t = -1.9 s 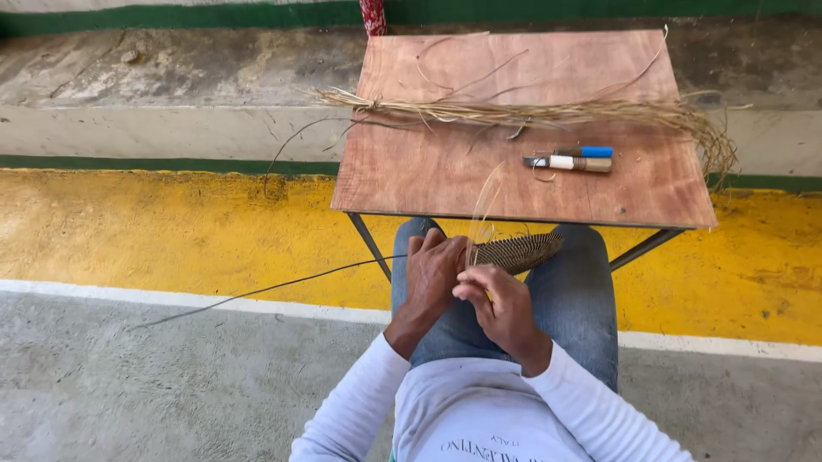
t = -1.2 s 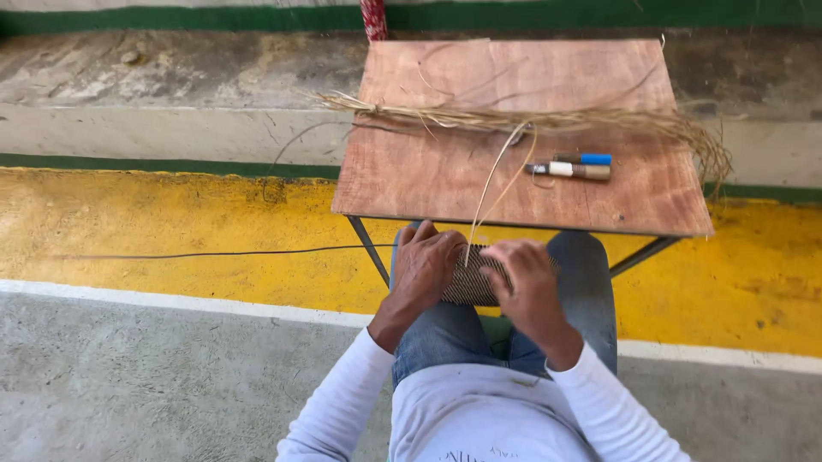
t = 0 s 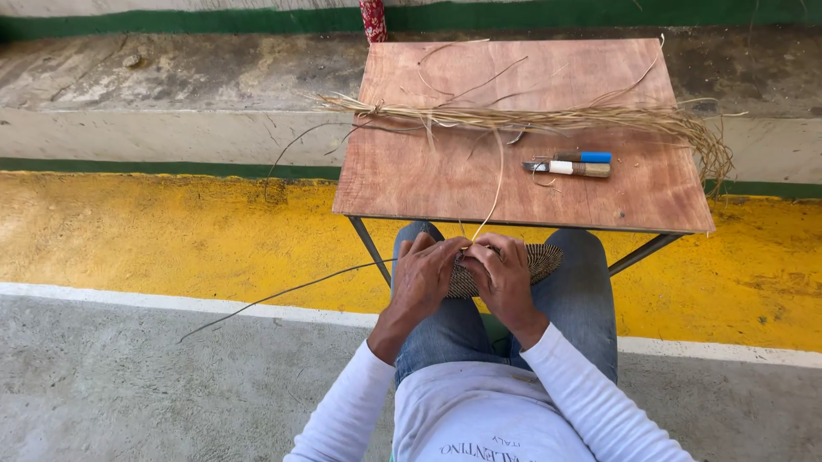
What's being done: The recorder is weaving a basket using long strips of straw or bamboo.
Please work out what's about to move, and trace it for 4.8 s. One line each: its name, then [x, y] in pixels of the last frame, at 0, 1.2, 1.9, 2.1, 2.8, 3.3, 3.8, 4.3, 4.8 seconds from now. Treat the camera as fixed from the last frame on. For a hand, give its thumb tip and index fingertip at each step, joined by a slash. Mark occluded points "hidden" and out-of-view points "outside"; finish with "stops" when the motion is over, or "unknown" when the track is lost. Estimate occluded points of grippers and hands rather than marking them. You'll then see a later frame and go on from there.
pale straw weaving strip: [498, 180] [511, 209] [512, 209] [511, 210] [485, 231] [479, 220] [455, 238] [453, 259] [483, 184]
left hand: [455, 258]/[465, 240] [462, 271]/[461, 255] [461, 270]/[460, 260] [461, 270]/[459, 261] [455, 253]/[461, 243] [457, 263]/[470, 244] [454, 260]/[469, 239] stops
right hand: [466, 260]/[468, 248] [476, 245]/[479, 236] [475, 251]/[477, 241] [472, 254]/[473, 247] [486, 248]/[488, 238] [468, 233]/[470, 226] [465, 299]/[462, 294] [449, 335]/[439, 331] [509, 273]/[505, 268]

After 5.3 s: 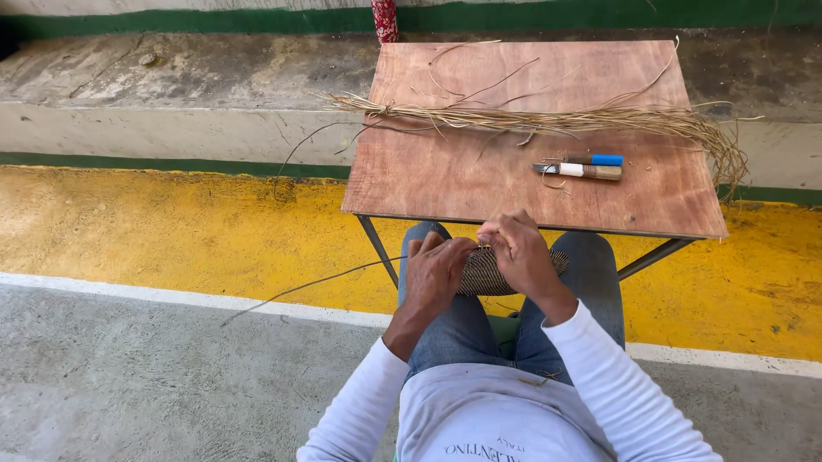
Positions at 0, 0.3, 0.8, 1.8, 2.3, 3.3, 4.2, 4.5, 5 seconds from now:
partly woven basket: [488, 271] [488, 268] [498, 266] [486, 272] [486, 273] [506, 266] [488, 278] stops
pale straw weaving strip: [488, 236] [527, 176] [487, 199] [514, 252] [502, 258] [480, 262] [464, 294] [553, 270] [592, 303]
left hand: [468, 255]/[475, 243] [461, 259]/[479, 240] [461, 258]/[474, 237] [469, 269]/[470, 256] [469, 269]/[471, 257] [473, 266]/[474, 255] [465, 273]/[468, 261] [474, 284]/[466, 271] [469, 281]/[451, 268]
right hand: [486, 235]/[484, 230] [481, 234]/[484, 222] [460, 341]/[448, 333] [480, 246]/[483, 237] [479, 252]/[481, 245] [458, 329]/[452, 301] [510, 276]/[511, 258] [500, 284]/[501, 273] [503, 283]/[506, 275]

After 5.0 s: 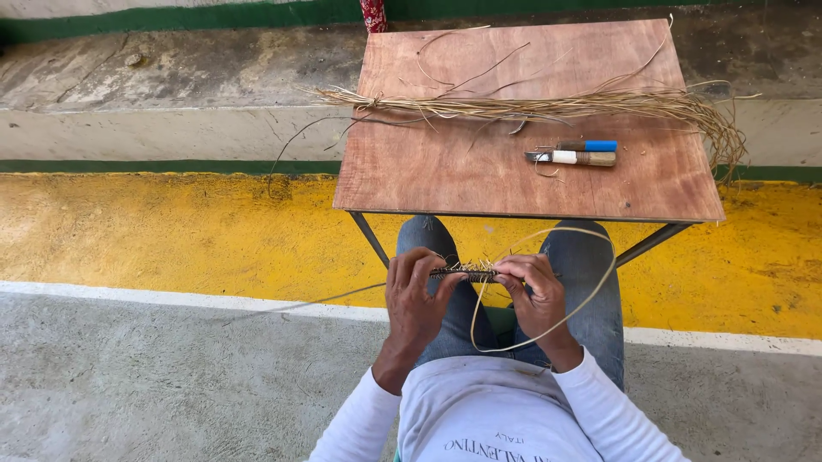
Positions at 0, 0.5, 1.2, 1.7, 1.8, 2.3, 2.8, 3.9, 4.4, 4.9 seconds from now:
partly woven basket: [474, 272] [473, 270] [478, 261] [486, 260] [485, 260] [495, 256] [499, 259] [482, 259] stops
pale straw weaving strip: [584, 293] [588, 282] [557, 241] [529, 167] [515, 170] [496, 194] [478, 250] [522, 218] [510, 233] [486, 215]
left hand: [461, 274]/[443, 262] [467, 269]/[444, 261] [472, 249]/[477, 238] [465, 258]/[487, 241] [465, 254]/[486, 237] [471, 245]/[486, 228] [471, 250]/[484, 227] [463, 243]/[464, 234] [462, 238]/[465, 227] [465, 236]/[465, 227]
right hand: [496, 276]/[498, 267] [493, 271]/[493, 261] [483, 259]/[490, 248] [484, 231]/[490, 228] [487, 228]/[493, 222] [476, 272]/[474, 269] [445, 344]/[446, 328] [481, 232]/[478, 230] [477, 226]/[476, 215] [478, 267]/[473, 262]

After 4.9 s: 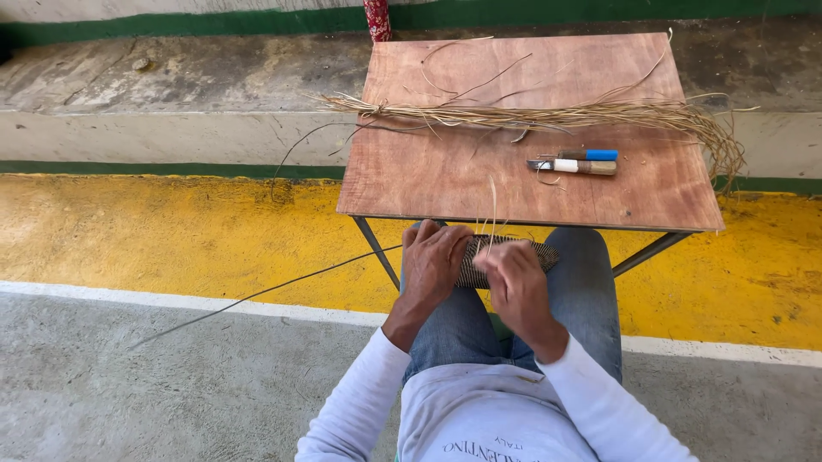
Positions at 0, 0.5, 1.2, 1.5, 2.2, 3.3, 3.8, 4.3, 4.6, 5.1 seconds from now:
pale straw weaving strip: [491, 221] [497, 235] [527, 160] [497, 148] [530, 196] [517, 232] [516, 235] [505, 234] [487, 228] [488, 252]
left hand: [469, 241]/[469, 232] [471, 246]/[471, 236] [474, 255]/[480, 245] [467, 262]/[486, 240] [466, 256]/[481, 236] [461, 256]/[463, 245] [464, 257]/[464, 249] [465, 254]/[466, 244] stops
right hand: [483, 272]/[477, 267] [466, 306]/[472, 295] [493, 214]/[493, 215] [481, 191]/[477, 192] [484, 255]/[481, 246] [488, 229]/[483, 227] [480, 234]/[477, 238] [476, 243]/[472, 236] [500, 251]/[502, 235] [461, 314]/[457, 289]

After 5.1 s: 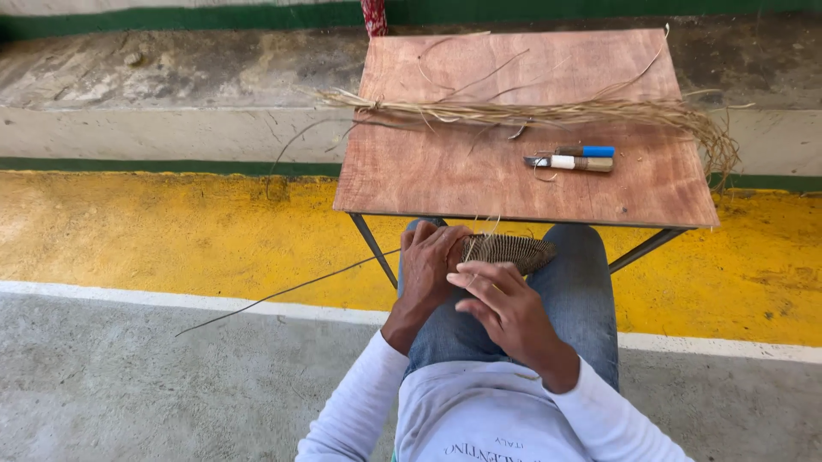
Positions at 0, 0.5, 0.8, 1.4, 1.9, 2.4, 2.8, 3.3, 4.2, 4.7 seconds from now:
partly woven basket: [496, 253] [495, 259] [491, 258] [471, 280] [470, 279] [478, 276] [491, 263] [495, 267] [484, 261] [496, 263]
pale straw weaving strip: [485, 244] [480, 285] [540, 230] [584, 297] [584, 279] [624, 291] [631, 236] [546, 216] [511, 190] [490, 273]
left hand: [468, 242]/[467, 231] [466, 240]/[466, 235] [459, 240]/[461, 233] [451, 295]/[444, 280] [456, 306]/[444, 301] [458, 287]/[457, 273] [481, 247]/[481, 240] [481, 252]/[485, 242] [470, 249]/[492, 225] [470, 258]/[495, 238]
right hand: [459, 307]/[455, 282] [457, 358]/[452, 348] [516, 284]/[516, 288] [497, 301]/[495, 287] [492, 297]/[495, 287] [501, 292]/[500, 281] [502, 260]/[511, 246] [512, 237]/[519, 235] [500, 246]/[497, 239] [515, 225]/[507, 211]

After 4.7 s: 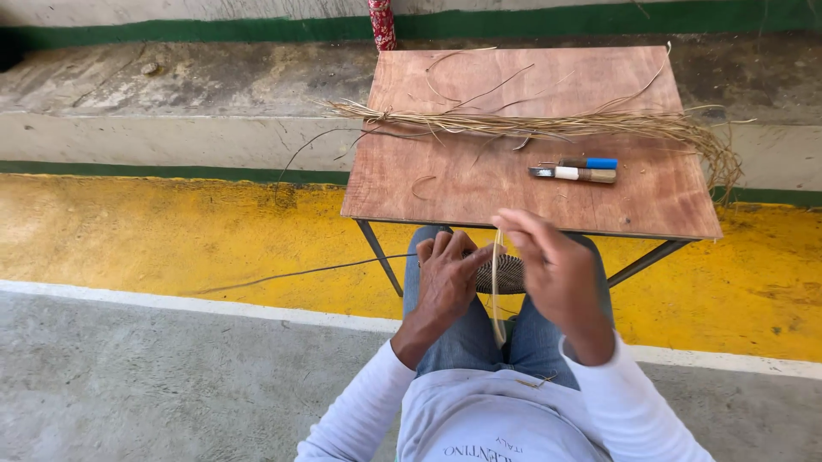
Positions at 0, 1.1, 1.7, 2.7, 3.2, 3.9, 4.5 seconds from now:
pale straw weaving strip: [496, 282] [572, 268] [552, 240] [564, 191] [531, 195] [502, 337] [559, 264]
left hand: [475, 268]/[500, 249] [489, 255]/[490, 246] [488, 252]/[495, 240] [495, 263]/[500, 253] [476, 262]/[504, 240] [478, 263]/[502, 241] [481, 268]/[494, 245]
right hand: [521, 236]/[513, 222] [507, 239]/[502, 239] [506, 265]/[509, 254] [522, 219]/[521, 217] [513, 245]/[518, 235] [625, 316]/[611, 303] [506, 238]/[508, 233]

